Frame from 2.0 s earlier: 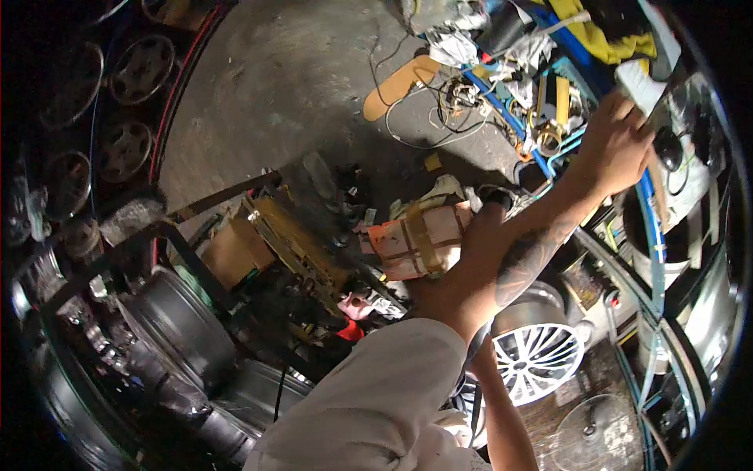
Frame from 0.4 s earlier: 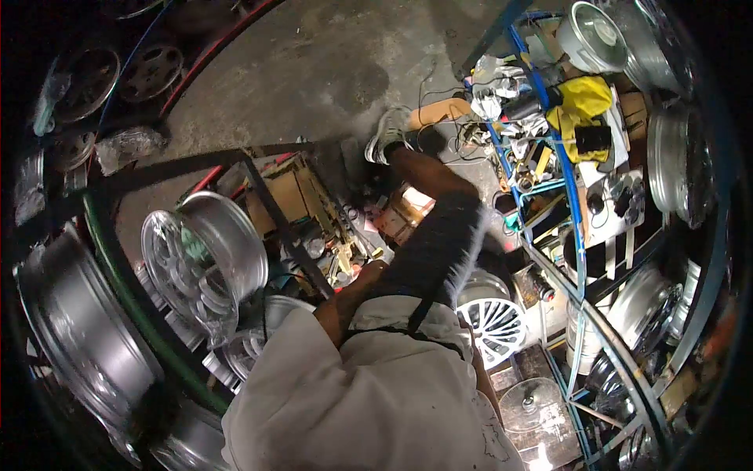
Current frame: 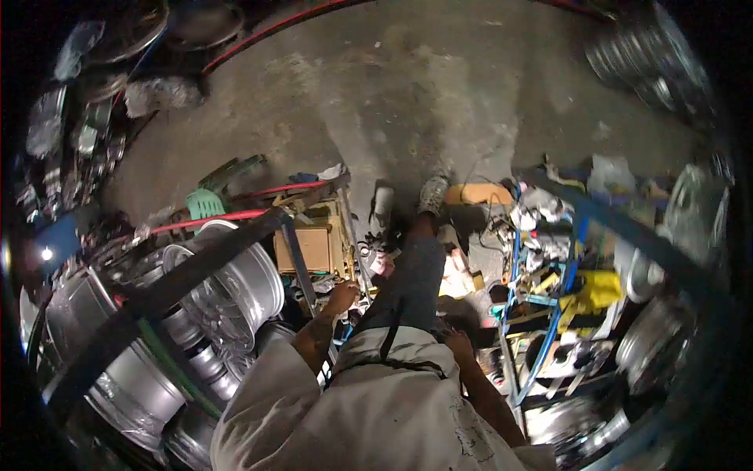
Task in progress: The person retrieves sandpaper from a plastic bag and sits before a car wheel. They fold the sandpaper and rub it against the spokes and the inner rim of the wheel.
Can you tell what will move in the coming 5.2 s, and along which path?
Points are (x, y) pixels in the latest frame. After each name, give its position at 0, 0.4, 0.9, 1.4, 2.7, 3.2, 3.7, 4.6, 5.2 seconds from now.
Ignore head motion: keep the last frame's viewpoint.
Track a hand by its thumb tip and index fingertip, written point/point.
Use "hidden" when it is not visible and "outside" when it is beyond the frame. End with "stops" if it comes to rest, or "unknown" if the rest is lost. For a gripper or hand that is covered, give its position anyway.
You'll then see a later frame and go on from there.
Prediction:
translucent white plastic bag: (612, 177) (612, 177) (612, 177) (612, 177) (615, 195) (620, 199) (624, 203) (609, 211) (609, 211)
left hand: (358, 290)/(358, 290) (363, 257)/(365, 249) (430, 60)/(428, 66) (558, 25)/(556, 31) (585, 191)/(602, 204) unknown
right hand: (440, 346)/(442, 337) (461, 270)/(457, 262) (519, 109)/(512, 117) (634, 121)/(636, 124) (626, 196)/(635, 201) unknown

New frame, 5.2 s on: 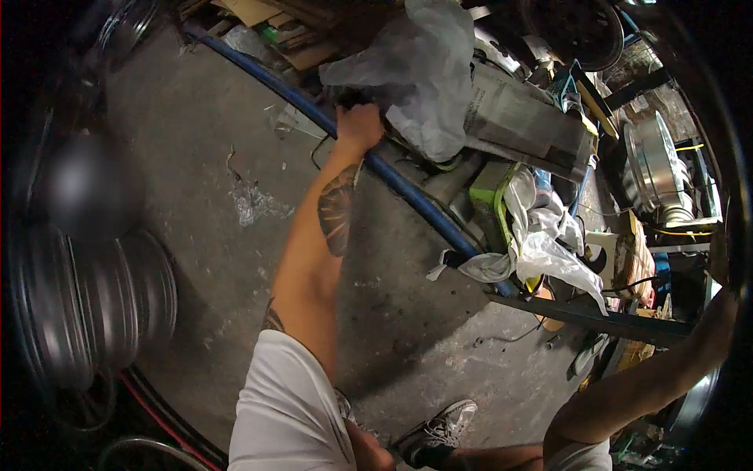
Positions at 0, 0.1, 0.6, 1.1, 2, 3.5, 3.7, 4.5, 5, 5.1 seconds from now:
gray sandpaper sheet with yellow back: hidden (344, 92) (343, 134) (334, 158) (435, 310) hidden hidden hidden (700, 372) (714, 346)
left hand: (374, 121)/(372, 112) (368, 122)/(370, 107) (323, 166)/(325, 152) (350, 188)/(364, 190) (415, 302)/(428, 304) unknown

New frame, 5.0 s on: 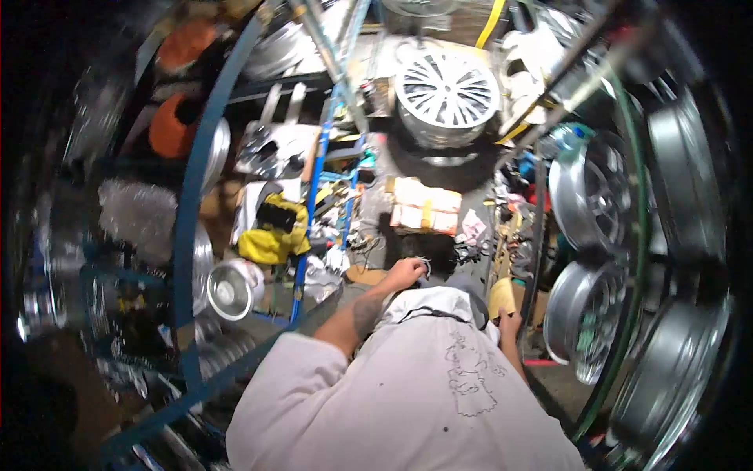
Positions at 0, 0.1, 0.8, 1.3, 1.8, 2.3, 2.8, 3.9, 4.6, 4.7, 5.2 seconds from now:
gray sandpaper sheet with yellow back: (502, 298) (511, 270) (498, 144) (492, 113) (480, 122) (471, 75) (479, 97) (458, 84) (513, 132) (514, 133) (492, 125)
left hand: (422, 271)/(422, 271) (422, 259)/(422, 259) (469, 165)/(464, 173) (485, 130)/(478, 135) (471, 115)/(464, 122) (443, 136)/(439, 142) (448, 186)/(446, 189) (456, 180)/(455, 183) (490, 131)/(489, 136) (491, 131)/(488, 135) (472, 136)/(471, 134)
right hand: (501, 308)/(504, 308) (512, 278)/(513, 278) (503, 144)/(506, 145) (495, 110)/(495, 109) (485, 119)/(485, 121) (483, 78)/(479, 77) (485, 100)/(486, 99) (465, 87)/(466, 86) (513, 136)/(515, 135) (513, 138)/(516, 136) (492, 135)/(498, 129)

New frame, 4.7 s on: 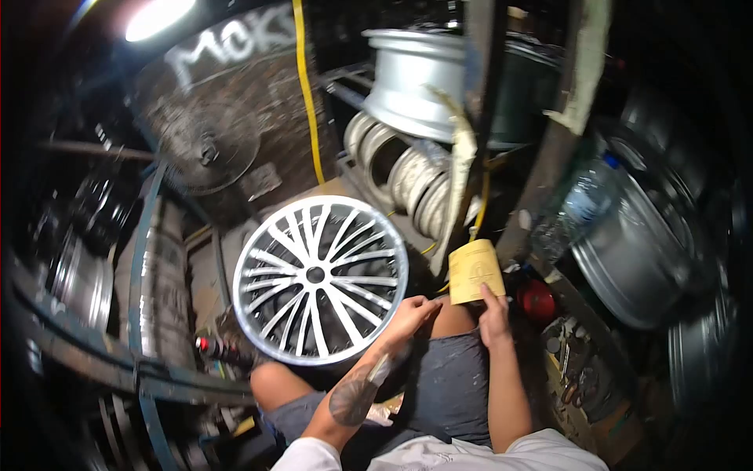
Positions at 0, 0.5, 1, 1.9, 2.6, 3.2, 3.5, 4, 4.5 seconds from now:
gray sandpaper sheet with yellow back: (475, 272) (441, 306) (311, 300) (282, 292) (301, 303) (310, 305) (310, 276) (297, 268) (303, 277)
left hand: (438, 305)/(436, 314) (423, 371)/(415, 361) (296, 300)/(298, 295) (264, 291)/(267, 291) (285, 299)/(287, 299) (299, 297)/(300, 294) (293, 280)/(290, 275) (290, 270)/(287, 262) (289, 272)/(287, 266)
right hand: (484, 284)/(481, 274) (460, 329)/(459, 303) (423, 335)/(425, 328) (466, 449)/(467, 443) outside (369, 312)/(368, 296) (321, 267)/(320, 266) (302, 266)/(297, 252) (303, 277)/(306, 261)

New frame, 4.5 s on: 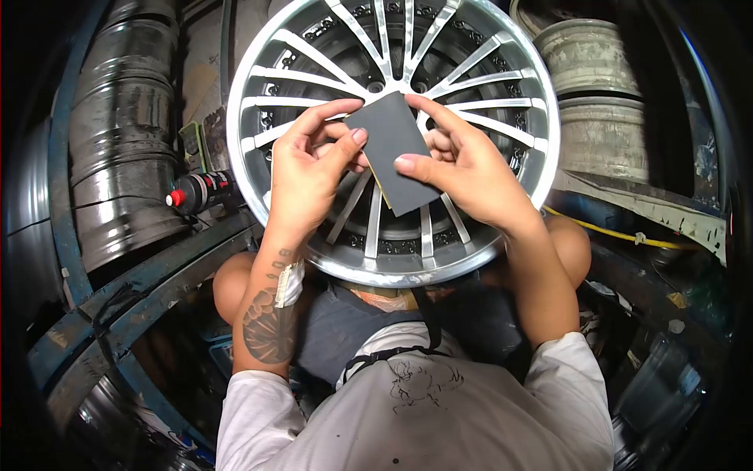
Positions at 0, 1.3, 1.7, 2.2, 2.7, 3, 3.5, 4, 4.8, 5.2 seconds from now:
gray sandpaper sheet with yellow back: (394, 153) (414, 174) (388, 154) (435, 159) (415, 136) (416, 147) (375, 115) (367, 195) (395, 235) (375, 264)
left hand: (364, 133)/(358, 107) (379, 144)/(373, 114) (349, 122)/(341, 90) (408, 137)/(394, 117) (366, 117)/(351, 102) (372, 132)/(364, 115) (345, 112)/(335, 91) (348, 122)/(364, 109) (423, 169)/(426, 164) (420, 208)/(428, 193)
right hand: (400, 166)/(405, 107) (426, 111)/(415, 115) (411, 128)/(404, 126) (332, 269)/(320, 235) (327, 270)/(315, 253) (334, 319)/(305, 308) (476, 263)/(369, 190) unknown

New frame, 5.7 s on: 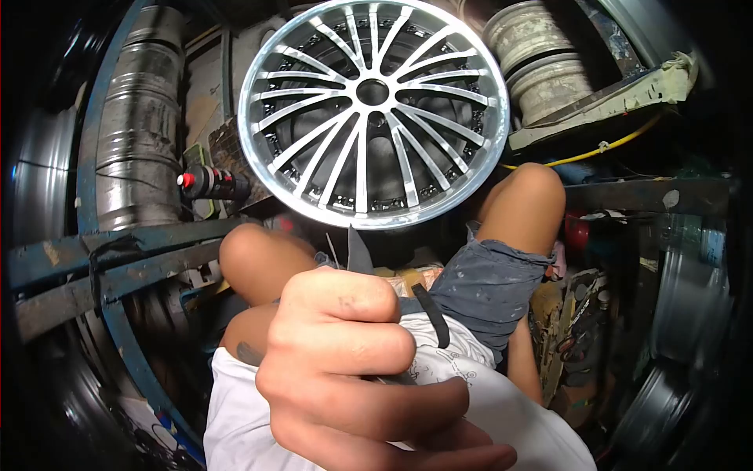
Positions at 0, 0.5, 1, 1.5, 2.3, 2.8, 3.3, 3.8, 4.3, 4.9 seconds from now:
gray sandpaper sheet with yellow back: (356, 251) (328, 282) (311, 302) (299, 314) (304, 148) (333, 101) (351, 87) (352, 91) (358, 120) (353, 123)
left hand: (472, 439)/(478, 454) (279, 337)/(254, 303) (290, 347)/(291, 343) (236, 234)/(269, 259) (290, 81)/(294, 94) (292, 62)/(316, 69) (326, 74)/(321, 75) (328, 75)/(322, 70) (343, 83)/(342, 83) (337, 69)/(340, 83)
right hand: (518, 277)/(511, 271) (551, 263)/(548, 242) (638, 247)/(611, 186) (552, 257)/(549, 238) (478, 90)/(492, 121) (351, 119)/(357, 113) (370, 79)/(369, 91) (373, 84)/(373, 90) (352, 99)/(355, 101) (343, 93)/(346, 96)

